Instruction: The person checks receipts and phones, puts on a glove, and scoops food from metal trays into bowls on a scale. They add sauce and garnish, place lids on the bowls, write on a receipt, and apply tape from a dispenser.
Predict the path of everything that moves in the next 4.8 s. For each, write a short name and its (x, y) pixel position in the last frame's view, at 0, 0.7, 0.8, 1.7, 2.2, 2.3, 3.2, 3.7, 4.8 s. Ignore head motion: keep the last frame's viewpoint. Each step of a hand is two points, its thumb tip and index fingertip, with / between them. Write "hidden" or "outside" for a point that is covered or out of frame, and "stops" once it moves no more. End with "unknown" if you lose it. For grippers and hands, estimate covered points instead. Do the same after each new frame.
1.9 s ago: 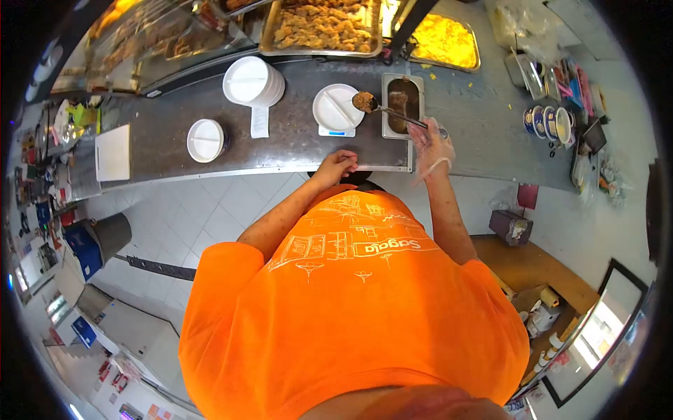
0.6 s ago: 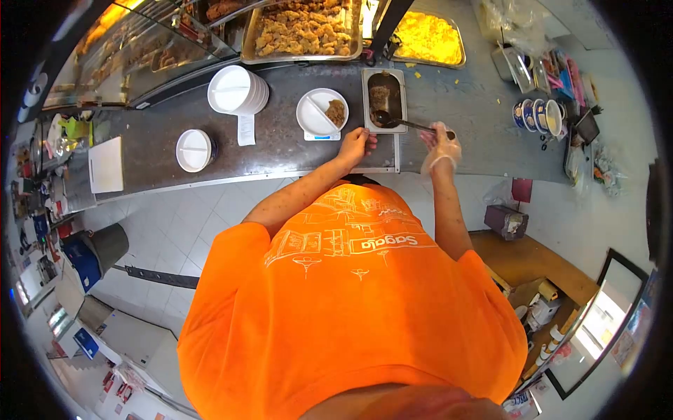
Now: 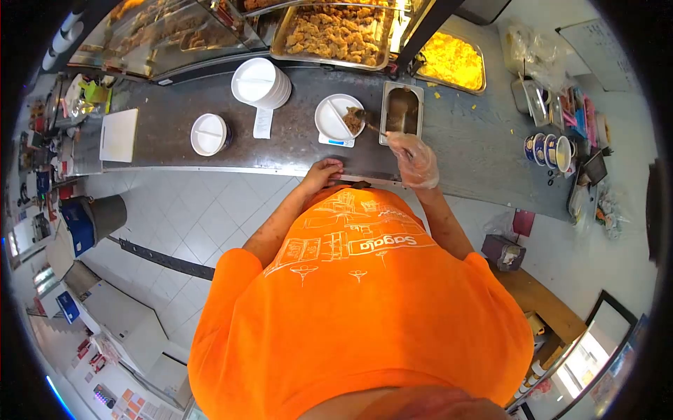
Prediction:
metal ladle with black handle: (376, 128) (410, 147) stops
left hand: (340, 165)/(342, 164) (320, 150)/(325, 151) (317, 153)/(322, 153) (301, 165)/(305, 167) (322, 187)/(324, 186) (341, 189)/(341, 190) (293, 191)/(295, 188) (246, 188)/(249, 189) (266, 187)/(268, 186)
right hand: (393, 145)/(394, 139) (372, 183)/(373, 172) (362, 162)/(362, 149) (361, 131)/(363, 128) (491, 239)/(492, 240) (527, 274)/(531, 274) (473, 118)/(477, 110) (344, 52)/(350, 48) (348, 32)/(356, 26)

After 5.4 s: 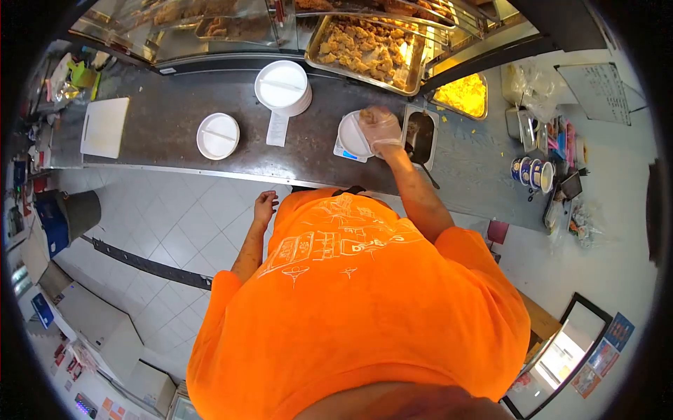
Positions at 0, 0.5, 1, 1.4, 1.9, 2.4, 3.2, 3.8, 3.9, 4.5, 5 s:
paper bowl with white divided insert: (359, 133) (359, 133) (359, 133) (359, 133) (359, 133) (359, 133) (416, 150) (487, 153) (495, 155) (490, 154) (490, 154)
paper bowl with white divided insert: (218, 136) (218, 136) (218, 136) (218, 136) (218, 136) (218, 136) (218, 136) (218, 136) (218, 136) (222, 147) (376, 135)
handful of fried chicken pieces: (368, 118) (367, 121) (368, 124) (368, 124) (368, 124) (368, 124) (430, 149) (493, 150) stops
left hand: (273, 192)/(274, 192) (268, 192)/(269, 192) (269, 194)/(270, 192) (273, 194)/(275, 193) (284, 175)/(286, 173) (294, 165)/(297, 162) (421, 136)/(415, 142) (499, 161)/(487, 148) (504, 166)/(506, 145) (212, 156)/(208, 156) (355, 129)/(352, 122)
right hand: (364, 118)/(368, 113) (381, 128)/(376, 119) (382, 61)/(387, 59) (382, 127)/(382, 121) (369, 114)/(363, 104) (376, 128)/(375, 121) (468, 216)/(470, 214) (464, 228)/(463, 226) (465, 216)/(465, 213) (379, 158)/(376, 150) (448, 172)/(458, 169)

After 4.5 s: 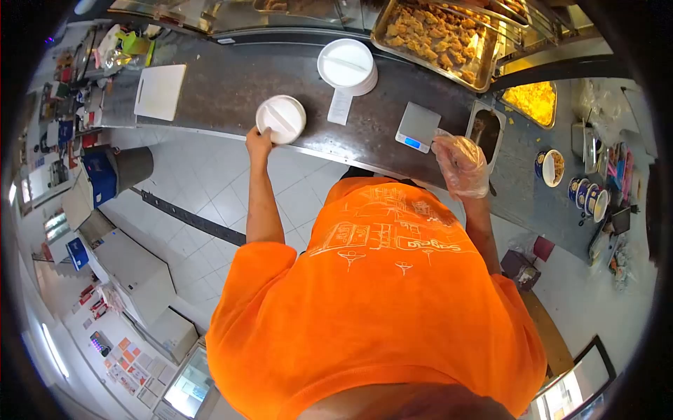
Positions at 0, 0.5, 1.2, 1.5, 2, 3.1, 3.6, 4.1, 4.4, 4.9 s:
metal ladle with black handle: (485, 177) (485, 177) (494, 153) (492, 144) (492, 146) (481, 172) (490, 163) (437, 132) (455, 131) (473, 148)
small rectangular steel pan: (486, 133) (486, 133) (486, 133) (486, 133) (486, 133) (493, 155) (487, 139) stops
paper bowl with white divided insert: (281, 119) (440, 127) (437, 125) (449, 133) (410, 109) stops
small digital scale: (417, 127) (417, 127) (417, 127) (413, 129) (406, 131) stops
left hand: (270, 127)/(266, 126) (420, 118)/(417, 109) (447, 147)/(450, 115) (453, 139)/(433, 106) (387, 111)/(379, 105) (461, 167)/(463, 163) (461, 148)/(459, 143) (443, 167)/(443, 167) (447, 165)/(448, 164) (461, 154)/(461, 149)
right hand: (440, 155)/(438, 147) (507, 182)/(517, 180) (497, 157)/(499, 155) (494, 162)/(493, 150) (496, 159)/(497, 152) (483, 189)/(485, 183) (508, 181)/(503, 176) (459, 152)/(463, 141) (467, 151)/(472, 143) (482, 163)/(483, 155)

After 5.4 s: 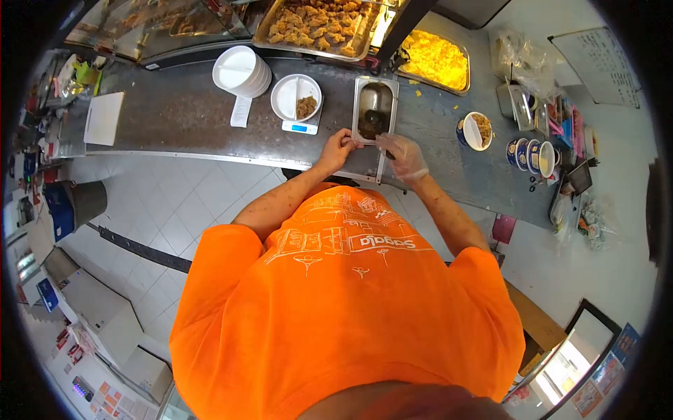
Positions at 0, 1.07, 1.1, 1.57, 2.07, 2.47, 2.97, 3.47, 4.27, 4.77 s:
metal ladle with black handle: (377, 132) (369, 95) (364, 93) (331, 114) (168, 101) stops
small rectangular steel pan: (374, 110) (288, 125) (273, 127) (181, 135) (183, 114) (166, 99) stops
handful of fried chicken pieces: hidden hidden hidden hidden hidden hidden (327, 14) (299, 86) (306, 91) (306, 91)
left hand: (356, 142)/(358, 138) (271, 163)/(276, 155) (260, 168)/(265, 160) (186, 168)/(188, 163) (179, 148)/(181, 143) (167, 123)/(171, 120) (173, 148)/(176, 148) (191, 136)/(194, 135) (193, 151)/(198, 150) (203, 157)/(209, 155)
right hand: (387, 154)/(381, 142) (391, 105)/(387, 103) (384, 102)/(380, 101) (307, 126)/(304, 118) (208, 133)/(197, 108) (297, 40)/(326, 17) (327, 25)/(325, 14) (291, 85)/(306, 82) (344, 39)/(350, 40) (330, 38)/(334, 35)

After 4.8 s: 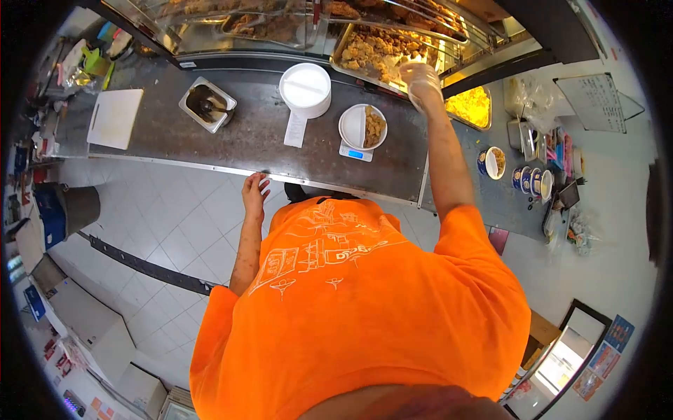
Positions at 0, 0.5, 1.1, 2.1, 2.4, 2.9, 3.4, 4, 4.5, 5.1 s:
paper bowl with white divided insert: (363, 127) (363, 127) (359, 125) (476, 174) stops
black serving spoon: hidden hidden hidden (457, 89) (466, 80) (440, 94) (456, 85) (457, 102) (480, 174) (480, 181)
handful of fried chicken pieces: (373, 122) (373, 122) (368, 122) (464, 165) (483, 175) stops
left hand: (257, 175)/(260, 173) (301, 155)/(302, 151) (337, 124)/(341, 119) (443, 139)/(435, 133) (445, 111)/(437, 106) (454, 113)/(447, 100) (449, 112)/(440, 103) (448, 124)/(438, 117) (421, 150)/(421, 150) (432, 154)/(433, 154)
right hand: (403, 77)/(405, 73) (381, 123)/(381, 115) (390, 125)/(389, 120) (457, 95)/(457, 92) (464, 86)/(462, 87) (442, 100)/(442, 104) (460, 89)/(458, 94) (460, 104)/(459, 108) (480, 182)/(480, 183) (477, 195)/(478, 193)

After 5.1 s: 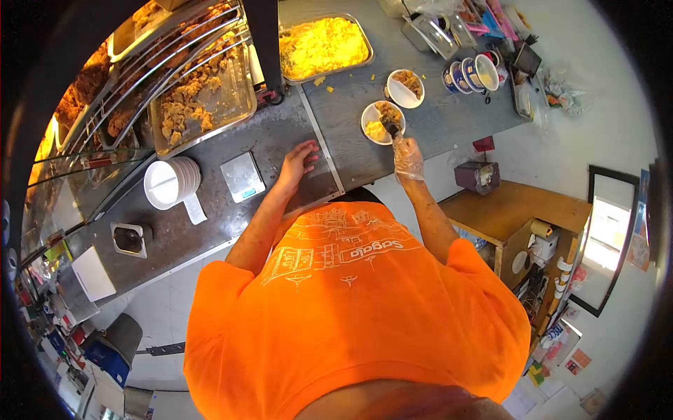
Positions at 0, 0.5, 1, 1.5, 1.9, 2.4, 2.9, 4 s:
black serving spoon: (391, 127) (317, 53) (295, 69) (310, 58) (378, 55) (407, 88) (412, 89) (322, 64)
left hand: (308, 146)/(314, 141) (297, 88)/(291, 85) (300, 85)/(302, 78) (303, 93)/(296, 90) (298, 131)/(299, 123) (315, 137)/(315, 130) (307, 154)/(305, 146) (246, 153)/(247, 147)
right hand: (397, 145)/(397, 141) (325, 60)/(325, 60) (308, 74)/(309, 71) (315, 58)/(314, 62) (389, 58)/(388, 64) (413, 106)/(412, 99) (421, 108)/(418, 102) (333, 68)/(332, 62)

